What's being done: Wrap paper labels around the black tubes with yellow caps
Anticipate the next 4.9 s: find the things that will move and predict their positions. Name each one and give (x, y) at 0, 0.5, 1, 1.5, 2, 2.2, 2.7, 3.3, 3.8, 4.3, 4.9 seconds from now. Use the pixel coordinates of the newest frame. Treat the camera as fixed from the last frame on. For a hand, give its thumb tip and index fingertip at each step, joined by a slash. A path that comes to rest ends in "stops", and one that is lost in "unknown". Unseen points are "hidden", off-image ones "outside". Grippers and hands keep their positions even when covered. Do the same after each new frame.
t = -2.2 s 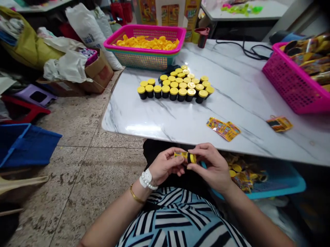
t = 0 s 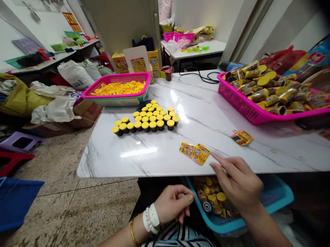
black tube with yellow cap: (118, 131) (118, 131) (118, 131) (118, 131) (118, 131) (117, 133) (122, 155) (149, 153) (148, 158) (148, 167) (149, 168)
yellow printed sleeve label: hidden (154, 156) (129, 157) (114, 162) (100, 163) (95, 164) (103, 164) (134, 158) (131, 164) (133, 168) (141, 170)
left hand: (196, 195)/(195, 200) (143, 169)/(151, 165) (109, 160)/(117, 162) (103, 167)/(110, 165) (97, 163)/(105, 165) (90, 164)/(100, 163) (98, 162)/(107, 162) (130, 155)/(135, 157) (128, 160)/(134, 165) (131, 172)/(137, 159) (142, 169)/(147, 164)
right hand: (212, 163)/(210, 152) (163, 163)/(156, 159) (125, 150)/(135, 159) (118, 157)/(124, 163) (108, 144)/(104, 141) (115, 134)/(110, 133) (115, 161)/(114, 150) (146, 160)/(146, 151) (141, 158)/(144, 154) (143, 175)/(141, 162) (151, 173)/(142, 163)

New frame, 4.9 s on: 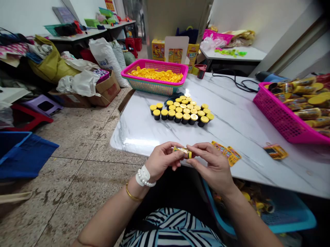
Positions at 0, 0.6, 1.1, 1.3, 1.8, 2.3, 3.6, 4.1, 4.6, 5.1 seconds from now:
black tube with yellow cap: (185, 153) (189, 154) (188, 153) (197, 162) (208, 179) (199, 170) (192, 181) (190, 187) (237, 189) hidden
yellow printed sleeve label: (181, 152) (186, 153) (186, 151) (195, 161) (205, 175) (196, 168) (191, 177) (189, 183) (237, 186) hidden
left hand: (187, 151)/(184, 148) (193, 160)/(191, 151) (193, 150)/(190, 152) (196, 150)/(193, 158) (205, 169)/(204, 170) (203, 177)/(199, 166) (194, 171)/(193, 182) (193, 181)/(189, 197) (235, 206)/(229, 196) (223, 187)/(220, 188)
right hand: (190, 157)/(187, 145) (190, 159)/(191, 153) (193, 158)/(193, 150) (202, 164)/(200, 157) (215, 185)/(211, 170) (204, 171)/(200, 168) (197, 188)/(195, 182) (194, 191)/(193, 188) (238, 197)/(238, 192) (222, 150)/(220, 147)

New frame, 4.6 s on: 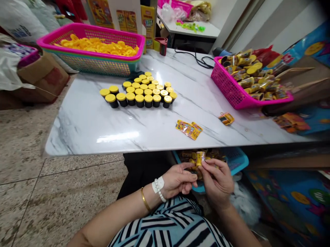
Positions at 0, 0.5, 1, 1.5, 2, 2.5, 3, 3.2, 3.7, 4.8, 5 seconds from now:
black tube with yellow cap: (111, 100) (111, 100) (111, 100) (111, 100) (111, 100) (111, 100) (110, 110) (125, 128) (125, 134) (129, 106) (128, 106)
yellow printed sleeve label: hidden (179, 124) (145, 142) (137, 140) (130, 144) (101, 141) (87, 149) (87, 150) (105, 143) (115, 107) (114, 106)
left hand: (198, 176)/(195, 167) (186, 164)/(185, 165) (145, 138)/(146, 143) (111, 141)/(121, 146) (119, 144)/(126, 144) (98, 143)/(101, 144) (81, 151)/(88, 151) (85, 150)/(88, 150) (101, 143)/(106, 147) (111, 102)/(112, 107) (109, 100)/(115, 109)
right hand: (201, 167)/(200, 163) (185, 129)/(183, 126) (154, 145)/(149, 138) (135, 131)/(141, 140) (134, 136)/(137, 142) (99, 134)/(107, 140) (104, 112)/(103, 106) (113, 128)/(114, 121) (118, 132)/(122, 131) (124, 99)/(127, 100) (123, 103)/(127, 99)

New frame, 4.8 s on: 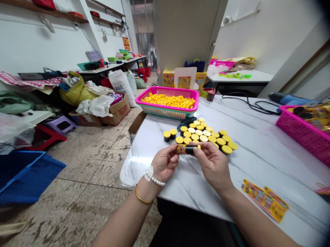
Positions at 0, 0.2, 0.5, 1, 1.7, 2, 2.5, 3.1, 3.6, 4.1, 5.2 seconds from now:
black tube with yellow cap: (192, 150) (191, 150) (192, 149) (180, 157) (175, 161) (176, 157) (179, 160) (178, 163) (177, 165) (178, 173) (177, 160)
yellow printed sleeve label: (180, 149) (182, 150) (187, 149) (178, 158) (173, 161) (173, 157) (176, 161) (175, 164) (174, 167) (174, 172) (171, 160)
left hand: (178, 144)/(178, 148) (179, 144)/(180, 151) (183, 146)/(183, 147) (179, 155)/(180, 156) (180, 159)/(179, 158) (177, 155)/(176, 151) (180, 161)/(181, 156) (170, 151)/(177, 160) (172, 154)/(174, 166) (174, 158)/(176, 172) (178, 161)/(178, 161)
right hand: (195, 147)/(194, 145) (194, 150)/(195, 146) (192, 154)/(194, 144) (185, 163)/(180, 155) (179, 167)/(178, 159) (179, 164)/(179, 156) (180, 163)/(178, 158) (178, 172)/(177, 162) (179, 174)/(179, 164) (181, 177)/(179, 175) (180, 170)/(180, 161)

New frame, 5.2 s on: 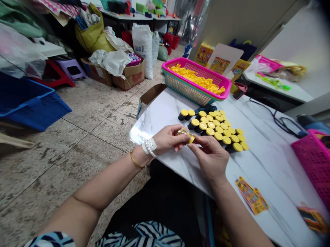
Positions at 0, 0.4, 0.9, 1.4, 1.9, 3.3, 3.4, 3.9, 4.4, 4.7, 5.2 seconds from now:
black tube with yellow cap: (188, 138) (191, 144) (186, 189) (198, 207) (203, 216) hidden hidden hidden hidden hidden hidden
yellow printed sleeve label: (185, 135) (189, 142) (185, 183) (195, 201) (201, 212) hidden hidden hidden hidden hidden hidden
yellow printed sleeve label: hidden hidden hidden hidden hidden hidden hidden hidden (242, 180) (218, 169) (211, 174)
left hand: (194, 138)/(190, 139) (195, 134)/(189, 141) (191, 182)/(187, 188) (202, 197)/(195, 204) (204, 196)/(196, 221) (231, 246)/(231, 235) (226, 241)/(228, 229) outside/(238, 237) (244, 210)/(240, 205) (227, 177)/(219, 174) (205, 173)/(200, 178)
right hand: (190, 146)/(194, 139) (193, 146)/(192, 135) (191, 193)/(192, 189) (201, 209)/(204, 204) (204, 224)/(205, 210) (231, 242)/(233, 225) (228, 237)/(230, 223) (248, 244)/(247, 230) (246, 181)/(242, 181) (227, 181)/(228, 169) (217, 164)/(209, 176)

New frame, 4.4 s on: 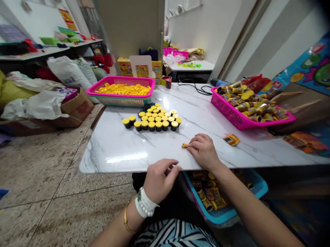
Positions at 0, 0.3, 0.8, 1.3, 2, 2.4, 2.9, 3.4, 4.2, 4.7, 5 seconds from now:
black tube with yellow cap: (127, 123) (127, 123) (127, 123) (127, 123) (127, 123) (127, 123) (127, 123) (118, 137) (127, 144) (128, 144) (135, 145)
yellow printed sleeve label: (186, 146) (158, 151) (153, 158) (141, 162) (130, 166) (126, 168) (111, 172) (105, 156) (116, 149) (119, 148) (127, 146)
left hand: (180, 167)/(181, 164) (162, 153)/(162, 154) (140, 162)/(144, 167) (135, 169)/(139, 166) (126, 173)/(128, 169) (120, 171)/(127, 172) (106, 172)/(112, 173) (103, 157)/(104, 157) (111, 146)/(115, 150) (114, 150)/(123, 145) (130, 145)/(135, 142)
right hand: (187, 145)/(186, 147) (166, 156)/(162, 147) (151, 149)/(156, 160) (141, 158)/(146, 165) (134, 167)/(132, 170) (130, 169)/(127, 172) (117, 142)/(116, 132) (113, 139)/(111, 131) (122, 145)/(127, 141) (124, 152)/(125, 140) (136, 150)/(131, 140)

